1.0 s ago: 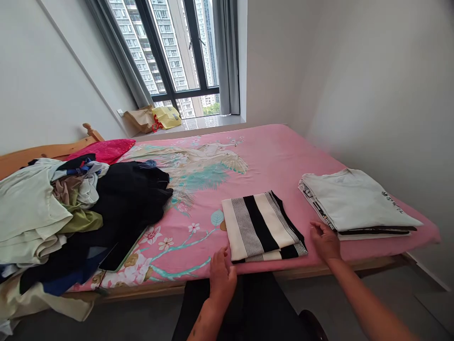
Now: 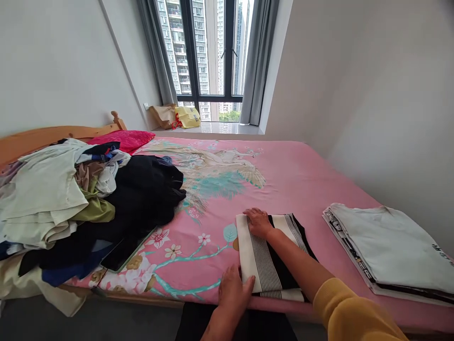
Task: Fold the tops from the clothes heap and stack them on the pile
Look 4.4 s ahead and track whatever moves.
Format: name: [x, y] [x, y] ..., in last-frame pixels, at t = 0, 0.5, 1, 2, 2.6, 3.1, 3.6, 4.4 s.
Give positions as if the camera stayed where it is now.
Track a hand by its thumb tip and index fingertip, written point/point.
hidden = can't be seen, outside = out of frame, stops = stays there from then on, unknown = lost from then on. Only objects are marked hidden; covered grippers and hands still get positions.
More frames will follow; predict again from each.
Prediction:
black and cream striped top: [273, 258] [272, 257] [246, 196] [247, 238] stops
left hand: [250, 276]/[244, 269] [249, 270]/[248, 260] [218, 222]/[224, 217] [224, 276]/[218, 254] [214, 280]/[213, 273] [213, 256]/[211, 267] [217, 219]/[216, 223] [223, 266]/[218, 272]
right hand: [252, 224]/[244, 214] [251, 219]/[247, 217] [286, 205]/[286, 203] [288, 264]/[284, 248] [292, 266]/[291, 267] [287, 258]/[286, 266] [287, 258]/[286, 265] [278, 252]/[284, 258]

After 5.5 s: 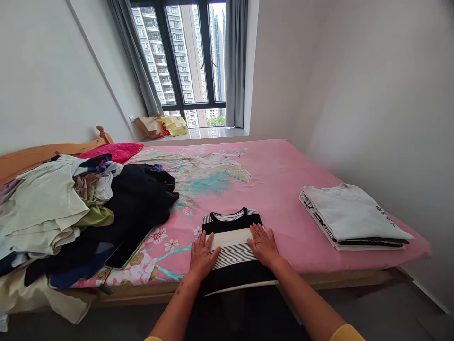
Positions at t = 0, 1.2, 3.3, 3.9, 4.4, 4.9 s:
black and cream striped top: [234, 248] [234, 247] [238, 248] [263, 245] [355, 196] [357, 191]
right hand: [248, 240]/[249, 227] [243, 233]/[253, 222] [262, 239]/[263, 241] [299, 228]/[289, 222] [399, 188]/[379, 181] [384, 184]/[374, 180]

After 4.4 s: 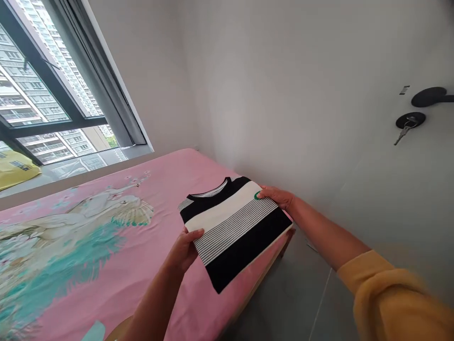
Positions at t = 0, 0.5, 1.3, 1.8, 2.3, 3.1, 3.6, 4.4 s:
black and cream striped top: [233, 225] [241, 205] [243, 209] [244, 224] [244, 224] hidden hidden hidden
left hand: [205, 231]/[205, 215] [223, 206]/[218, 199] [242, 233]/[234, 231] outside outside unknown
right hand: [259, 198]/[248, 192] [257, 186]/[252, 183] [266, 200]/[270, 204] [253, 288]/[255, 281] outside outside outside outside

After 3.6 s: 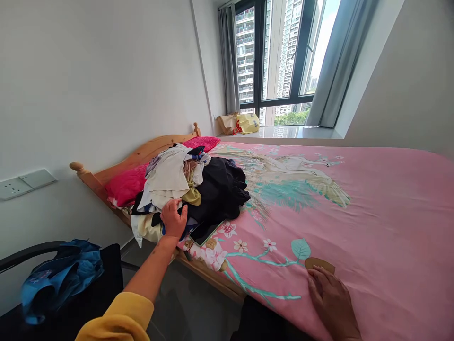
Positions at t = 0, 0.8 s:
cream T-shirt with lilac and grey sleeves: [167, 175] [150, 156]
left hand: [185, 207]/[181, 201] [133, 105]/[139, 105]

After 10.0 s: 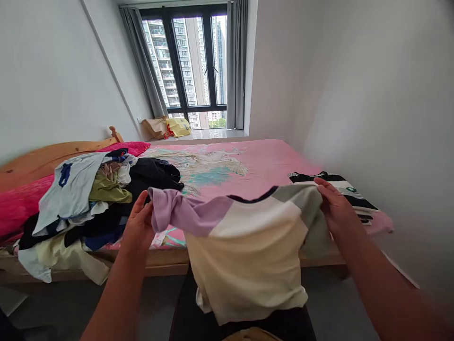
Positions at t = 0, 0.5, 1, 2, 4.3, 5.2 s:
cream T-shirt with lilac and grey sleeves: [245, 254] [234, 238] [234, 236] [236, 239] [234, 190] [222, 241]
left hand: [149, 207]/[147, 199] [187, 279]/[190, 266] [186, 262]/[187, 258] [180, 279]/[183, 273] [156, 141]/[160, 135] unknown

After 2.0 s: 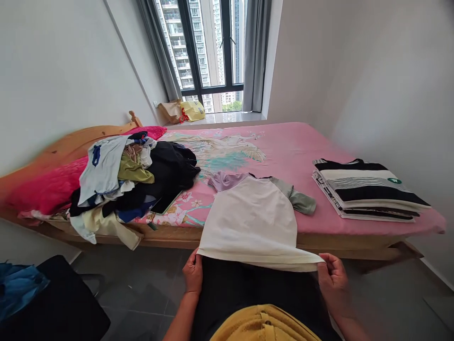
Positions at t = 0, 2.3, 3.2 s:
cream T-shirt with lilac and grey sleeves: [252, 223] [257, 172] [239, 223]
left hand: [199, 252]/[200, 247] [175, 117]/[179, 111] unknown
right hand: [319, 261]/[320, 256] [366, 99]/[354, 102] [294, 278]/[286, 279]

